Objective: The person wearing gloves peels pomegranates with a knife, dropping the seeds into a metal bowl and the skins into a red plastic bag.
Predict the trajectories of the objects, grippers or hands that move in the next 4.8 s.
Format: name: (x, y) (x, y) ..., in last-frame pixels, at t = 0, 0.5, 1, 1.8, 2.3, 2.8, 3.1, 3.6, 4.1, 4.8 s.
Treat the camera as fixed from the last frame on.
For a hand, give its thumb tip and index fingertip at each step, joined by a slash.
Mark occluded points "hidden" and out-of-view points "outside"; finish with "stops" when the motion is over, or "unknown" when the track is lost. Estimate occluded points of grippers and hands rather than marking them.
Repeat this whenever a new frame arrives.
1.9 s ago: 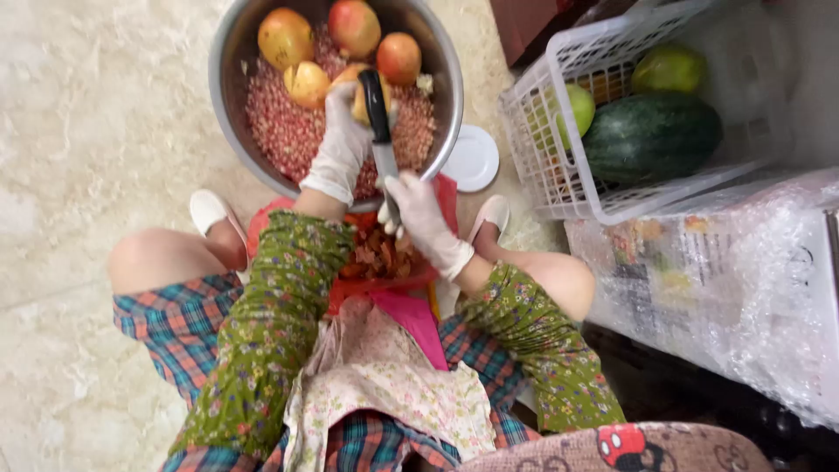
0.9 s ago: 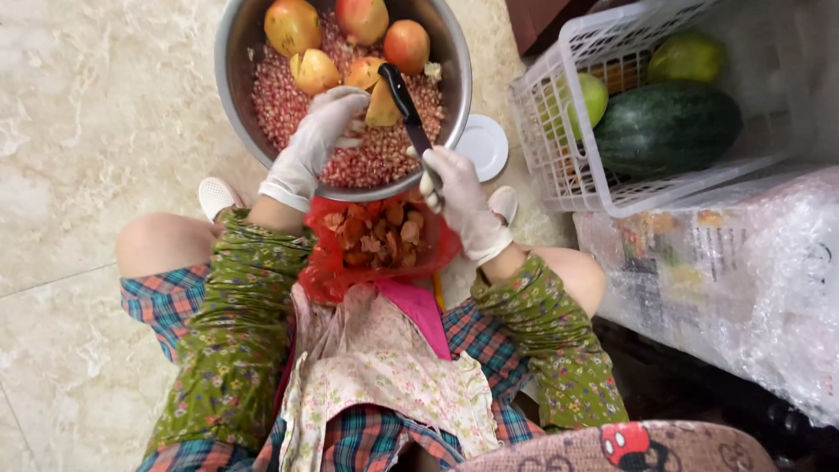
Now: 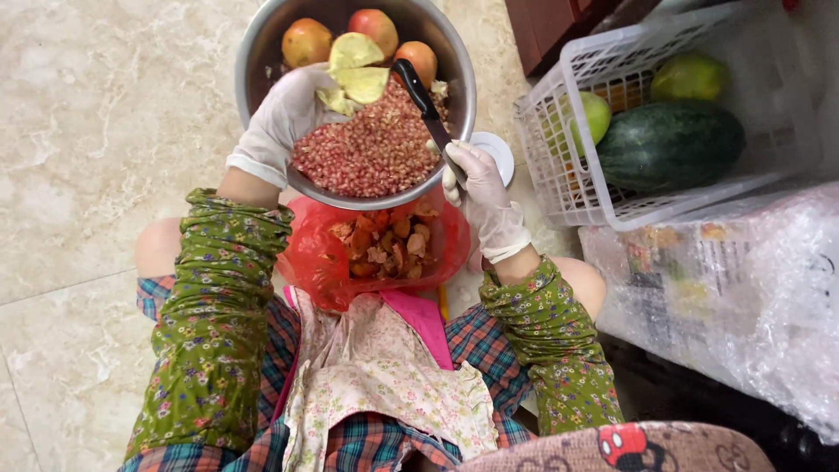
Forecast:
black-handled knife: (434, 123) (456, 112) (448, 116) (383, 136) (390, 144) (425, 119) (417, 120) (412, 120) (396, 134) (411, 125)
large yellow pomegranate section: (354, 73) (402, 215) hidden hidden hidden hidden hidden hidden hidden hidden
yellow pomegranate wedge: (324, 86) (324, 86) (332, 93) (363, 115) (371, 113) (374, 101) (378, 101) (367, 97) (364, 94) (378, 91)
left hand: (333, 80)/(359, 65) (389, 217)/(415, 204) (321, 107)/(338, 61) (353, 96)/(377, 96) (363, 88)/(380, 83) (354, 92)/(375, 87) (359, 95)/(377, 88) (349, 89)/(369, 81) (359, 82)/(375, 79) (375, 80)/(381, 66)
right hand: (453, 145)/(431, 147) (472, 134)/(452, 133) (465, 141)/(445, 143) (403, 184)/(392, 180) (396, 175)/(384, 183) (410, 167)/(397, 170) (409, 170)/(401, 178) (422, 172)/(413, 181) (416, 169)/(408, 183) (429, 159)/(417, 174)

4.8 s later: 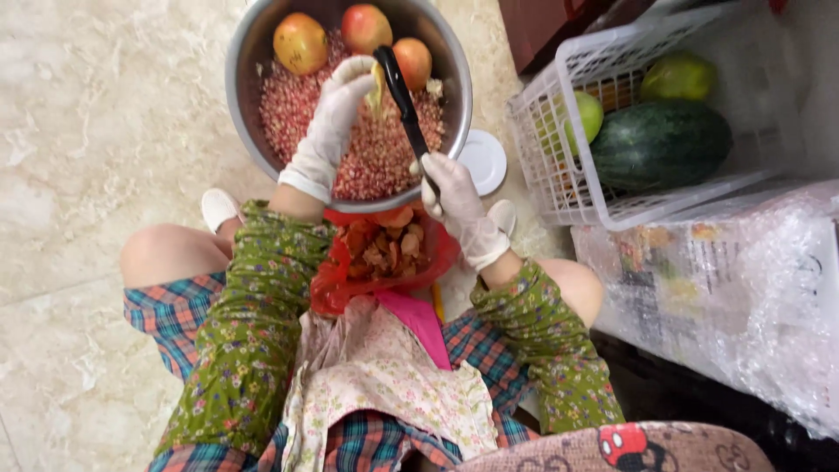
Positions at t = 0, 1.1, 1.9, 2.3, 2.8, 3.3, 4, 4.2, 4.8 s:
black-handled knife: (410, 123) (509, 87) (570, 141) (568, 143) (483, 118) (446, 121) (433, 127) stops
yellow pomegranate wedge: (376, 89) (381, 109) hidden hidden hidden hidden hidden hidden hidden
small pale pomegranate scrap: (434, 88) (434, 88) (434, 88) (429, 106) (422, 127) (393, 146) (395, 154) (388, 150) (389, 146)
left hand: (371, 77)/(378, 63) (366, 105)/(373, 94) (402, 230)/(390, 214) (428, 112)/(426, 83) (409, 127)/(415, 120) (384, 149)/(391, 140) (392, 163)/(399, 146) (395, 159)/(395, 146) (397, 152)/(396, 141)
right hand: (428, 157)/(416, 172) (470, 129)/(471, 120) (506, 133)/(508, 129) (513, 152)/(510, 131) (444, 139)/(448, 118) (404, 150)/(400, 143) (398, 163)/(401, 151) (398, 153)/(395, 147) (401, 155)/(400, 139)

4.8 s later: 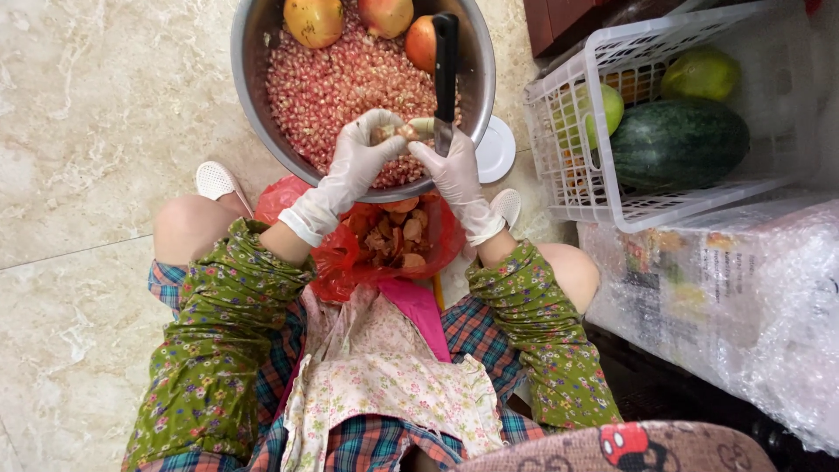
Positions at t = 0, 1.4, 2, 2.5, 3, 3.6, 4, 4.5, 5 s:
black-handled knife: (444, 111) (437, 105) (447, 109) (449, 109) (454, 134) (446, 106) (440, 109) (444, 109) (468, 109)
small pale pomegranate scrap: (401, 131) (398, 136) (403, 130) (419, 130) (400, 125) (410, 138) (404, 137) (411, 138) (429, 130)
left hand: (407, 137)/(406, 125) (397, 140)/(402, 121) (406, 140)/(405, 112) (398, 134)/(399, 109) (389, 125)/(392, 110) (404, 138)/(414, 132) (406, 148)/(407, 135) (403, 140)/(408, 132) (372, 120)/(382, 93)
right hand: (411, 141)/(411, 124) (413, 132)/(410, 134) (409, 135)/(417, 128) (418, 137)/(418, 126) (428, 172)/(426, 147) (420, 128)/(418, 135) (411, 131)/(414, 140) (416, 127)/(414, 142) (438, 127)/(434, 137)

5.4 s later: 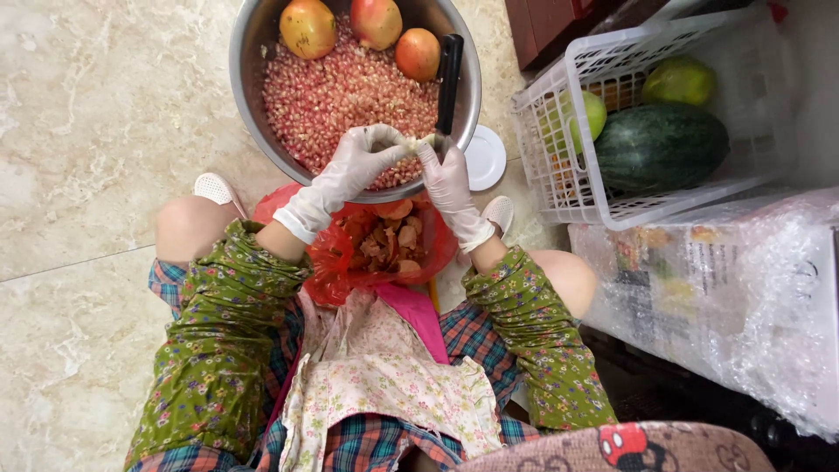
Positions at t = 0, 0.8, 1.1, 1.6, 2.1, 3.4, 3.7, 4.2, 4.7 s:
black-handled knife: (444, 123) (503, 157) (574, 161) (514, 188) (503, 187) (424, 211) (426, 216) (403, 171) (436, 194)
red-orange pomegranate: (418, 54) (418, 54) (418, 54) (418, 54) (384, 23) (356, 122) (362, 126) (358, 136) (369, 121)
left hand: (406, 150)/(404, 149) (396, 145)/(411, 139) (388, 138)/(392, 141) (380, 221)/(388, 216) (396, 71)/(396, 13) (373, 162)/(356, 93) (382, 163)/(359, 97) (341, 114)/(361, 101) (327, 100)/(361, 90)
right hand: (419, 140)/(415, 150) (482, 171)/(452, 179) (544, 154)/(528, 126) (505, 157)/(494, 131) (498, 149)/(513, 113) (395, 155)/(398, 115) (394, 158)/(398, 117) (401, 183)/(398, 128) (419, 146)/(403, 123)

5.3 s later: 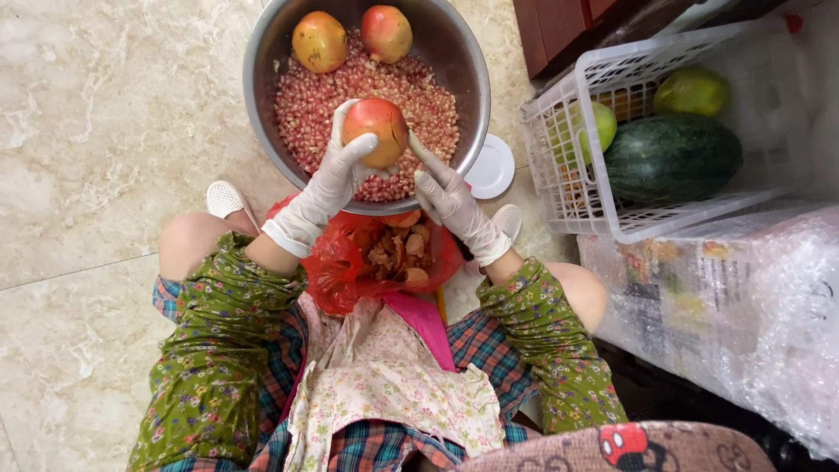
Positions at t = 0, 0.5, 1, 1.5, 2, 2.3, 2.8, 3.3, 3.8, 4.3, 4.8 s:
black-handled knife: (443, 212) (431, 173) (420, 171) (407, 147) (422, 171) (442, 223) (452, 182) (447, 197) (427, 209) (434, 203) (438, 198)
red-orange pomegranate: (375, 132) (385, 142) (381, 146) (379, 146) (375, 138) (377, 135) (334, 101) (294, 92) stops
round pomegranate peel cap: hidden hidden (394, 134) (393, 132) (393, 132) (396, 132) (438, 107) (390, 120) (393, 121) (383, 116) (387, 139)
left hand: (370, 136)/(360, 99) (352, 121)/(379, 115) (376, 141)/(381, 119) (380, 134)/(373, 123) (387, 153)/(372, 109) (398, 157)/(366, 113) (356, 131)/(318, 69) (376, 109)/(376, 110) (383, 117)/(384, 117) (371, 112)/(375, 113) (379, 135)/(381, 135)
right hand: (415, 174)/(411, 132) (417, 169)/(414, 132) (418, 181)/(413, 132) (404, 153)/(401, 127) (415, 161)/(401, 135) (407, 153)/(398, 136) (458, 117)/(439, 135) (439, 134)/(421, 114) (403, 156)/(410, 121) (421, 138)/(413, 116) (423, 132)/(408, 110)

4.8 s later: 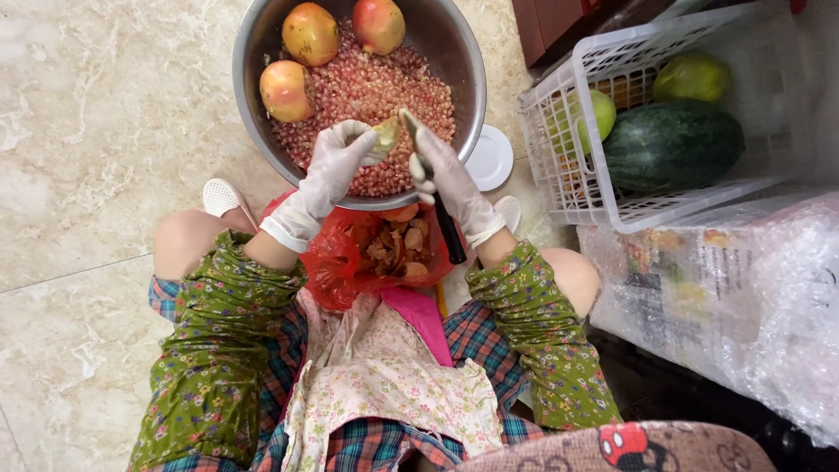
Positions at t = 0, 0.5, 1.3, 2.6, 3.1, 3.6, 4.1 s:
black-handled knife: (435, 197) (467, 191) (497, 194) (433, 212) (430, 186) (414, 168) (429, 212)
red-orange pomegranate: (287, 90) (287, 90) (287, 90) (362, 118) (363, 129) (367, 142) (368, 118)
round pomegranate peel cap: (383, 138) (410, 209) hidden hidden hidden hidden hidden
left hand: (375, 134)/(377, 134) (401, 208)/(399, 209) (424, 126)/(438, 57) (380, 105)/(363, 93) (378, 107)/(381, 92) (352, 95)/(388, 121) (383, 108)/(358, 90)
right hand: (418, 130)/(404, 108) (466, 124)/(448, 122) (520, 127)/(488, 112) (409, 161)/(409, 122) (407, 167)/(413, 120) (419, 173)/(416, 130) (405, 165)/(399, 124)

